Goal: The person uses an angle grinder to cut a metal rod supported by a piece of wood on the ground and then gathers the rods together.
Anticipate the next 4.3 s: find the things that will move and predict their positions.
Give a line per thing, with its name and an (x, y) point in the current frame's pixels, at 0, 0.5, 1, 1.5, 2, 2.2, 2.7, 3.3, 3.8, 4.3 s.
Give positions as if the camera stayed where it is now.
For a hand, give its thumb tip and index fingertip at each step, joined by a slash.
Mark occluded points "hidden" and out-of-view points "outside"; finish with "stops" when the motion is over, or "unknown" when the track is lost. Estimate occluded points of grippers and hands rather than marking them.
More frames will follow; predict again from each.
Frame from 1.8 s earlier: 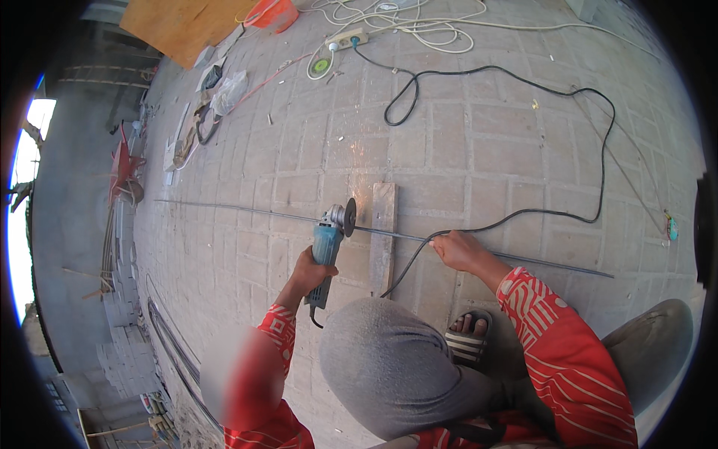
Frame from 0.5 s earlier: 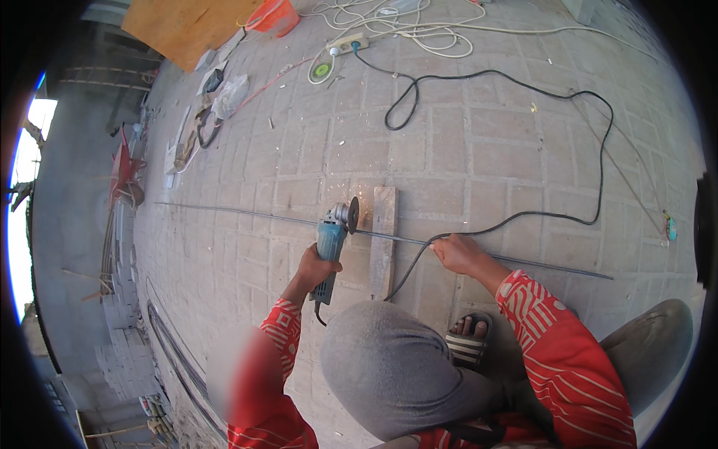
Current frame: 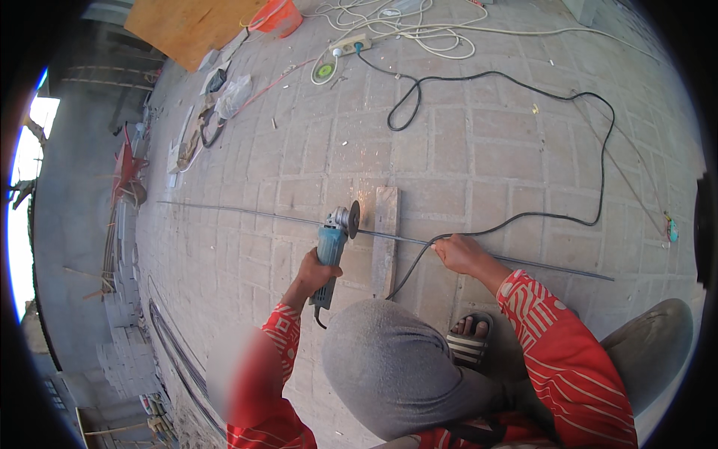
teal angle grinder: (331, 246) (324, 236) (384, 91) (464, 88) (457, 62) (443, 77) (432, 76) (435, 78) (483, 68) (483, 85)
thin metal rods: (367, 232) (363, 232) (344, 229) stops
left hand: (339, 272)/(330, 257) (336, 259)/(329, 249) (401, 96)/(412, 103) (487, 83)/(485, 92) (491, 67)/(496, 74) (474, 66)/(486, 70) (448, 70)/(465, 72) (457, 74)/(468, 76) (520, 70)/(520, 77) (527, 134)/(483, 118)
right hand: (433, 249)/(442, 252) (433, 250)/(442, 254) (463, 217)/(469, 173) (531, 177)/(553, 152) (540, 151)/(534, 122) (535, 156)/(523, 118) (517, 168)/(510, 114) (544, 162)/(515, 92) (525, 150)/(523, 135) (528, 148)/(520, 127)

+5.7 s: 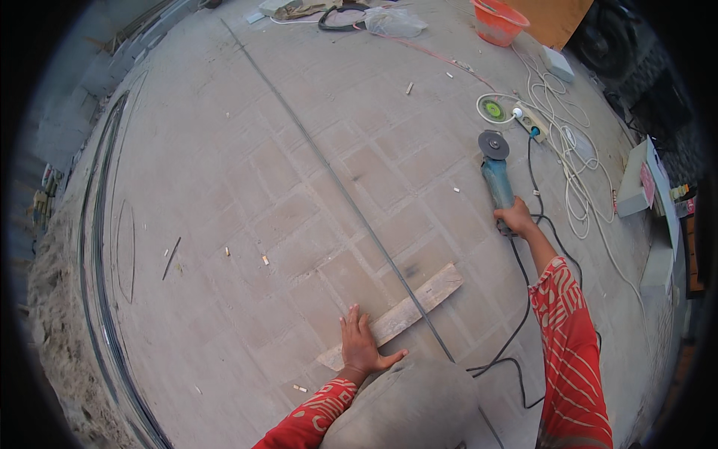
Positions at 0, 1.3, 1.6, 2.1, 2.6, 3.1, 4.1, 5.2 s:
teal angle grinder: (498, 185) (477, 172) (480, 170) (484, 177) stops
thin metal rods: (387, 258) (387, 258) (387, 258) (387, 258) (387, 258) (406, 289) (447, 298) (428, 278)
left hand: (407, 352)/(366, 316) (406, 351)/(366, 314) (380, 334)/(367, 313) (407, 349)/(367, 310) (378, 331)/(350, 300) (353, 255)/(349, 247) (476, 304)/(478, 290) (385, 213)/(387, 219)
right hand: (496, 215)/(507, 203) (470, 206)/(493, 192) (471, 206)/(497, 191) (481, 296)/(494, 275) (509, 398)/(514, 390) (498, 435)/(497, 439) outside (622, 207)/(679, 155)

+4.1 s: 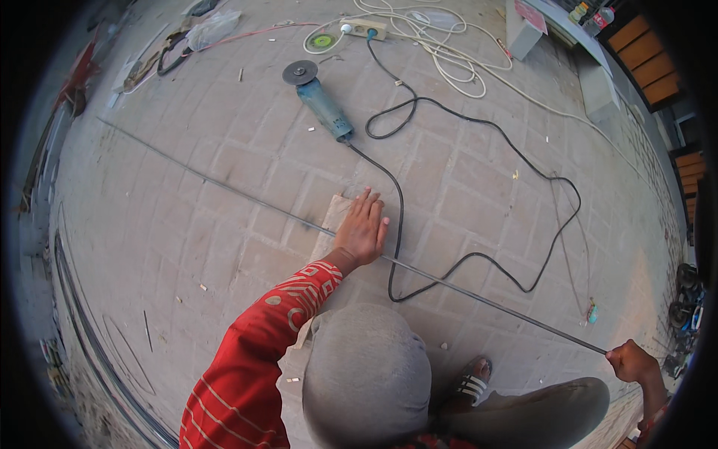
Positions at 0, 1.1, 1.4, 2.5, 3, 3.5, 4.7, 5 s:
thin metal rods: (331, 232) (345, 221) (398, 232) (370, 233) (388, 261) (367, 253) (364, 269) (361, 277)
left hand: (383, 220)/(379, 206) (268, 191)/(274, 195) (320, 195)/(329, 201) (326, 204)/(314, 194) (379, 226)/(373, 209) (350, 209)/(346, 197) (336, 214)/(327, 206) (333, 214)/(329, 213)

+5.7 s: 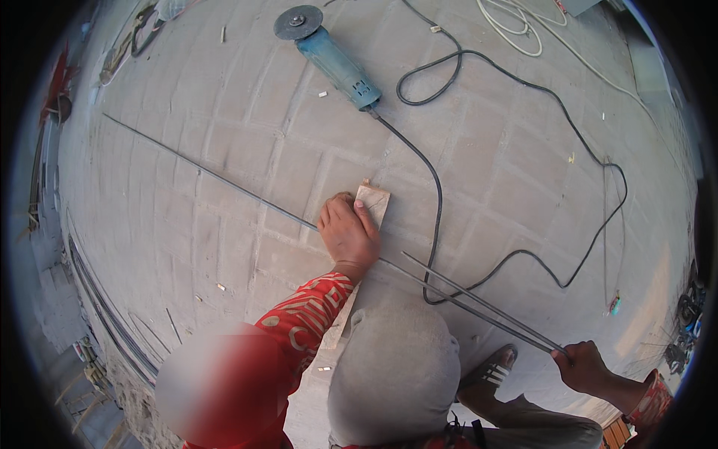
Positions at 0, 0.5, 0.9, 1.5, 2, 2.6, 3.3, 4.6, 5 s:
thin metal rods: (398, 268) (410, 288) (413, 262) (429, 266) (440, 268) (359, 190) (398, 200) hidden hidden
left hand: (360, 203)/(352, 198) (364, 193)/(353, 187) (351, 194)/(345, 180) unknown
right hand: (554, 359)/(569, 373) (581, 373)/(599, 374) (646, 328)/(665, 321) unknown

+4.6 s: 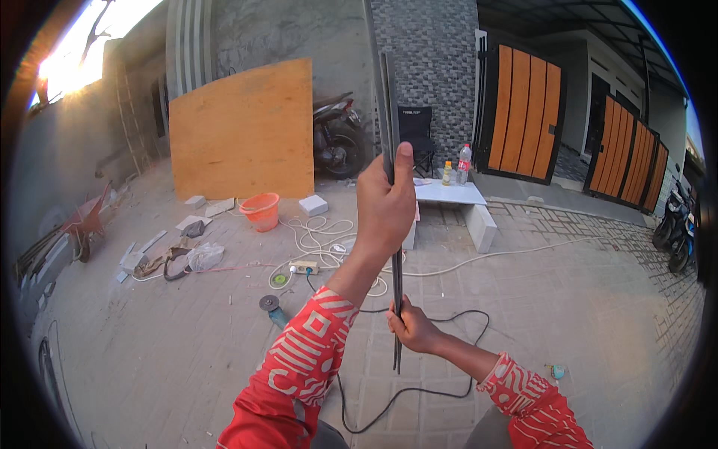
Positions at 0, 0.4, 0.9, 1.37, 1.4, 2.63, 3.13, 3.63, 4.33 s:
thin metal rods: (394, 202) (382, 248) (377, 245) (404, 224) (405, 222) (339, 249) (408, 241) (413, 211) (416, 242)
left hand: (406, 144)/(409, 180) (414, 171)/(398, 211) (378, 229)/(378, 255) (418, 236)/(402, 268) (417, 237)/(403, 269) (340, 226)/(350, 252) (420, 240)/(411, 259) (432, 181)/(426, 216) (428, 225)/(418, 251)
right hand: (388, 315)/(393, 309) (362, 310)/(368, 309) (381, 338)/(384, 320) (392, 1)/outside outside (485, 58)/(521, 22) unknown

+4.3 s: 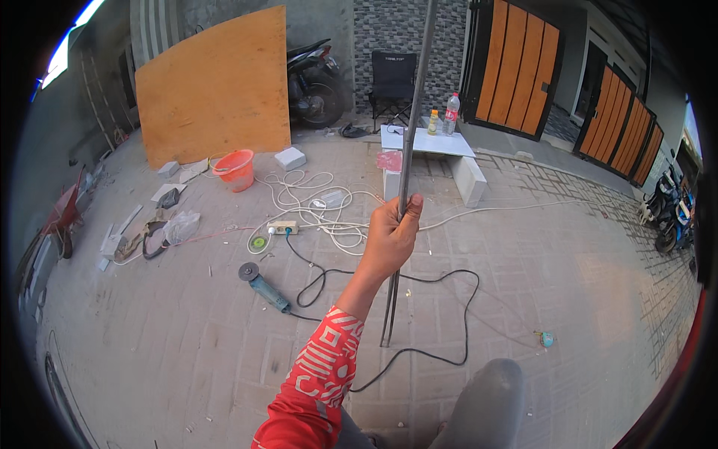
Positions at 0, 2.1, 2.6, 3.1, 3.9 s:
thin metal rods: (402, 213) (376, 207) (319, 222) (355, 238) (428, 220)
left hand: (418, 199)/(405, 228) (395, 203)/(382, 221) (291, 189)/(292, 201) (377, 175)/(351, 192) (441, 174)/(428, 171)

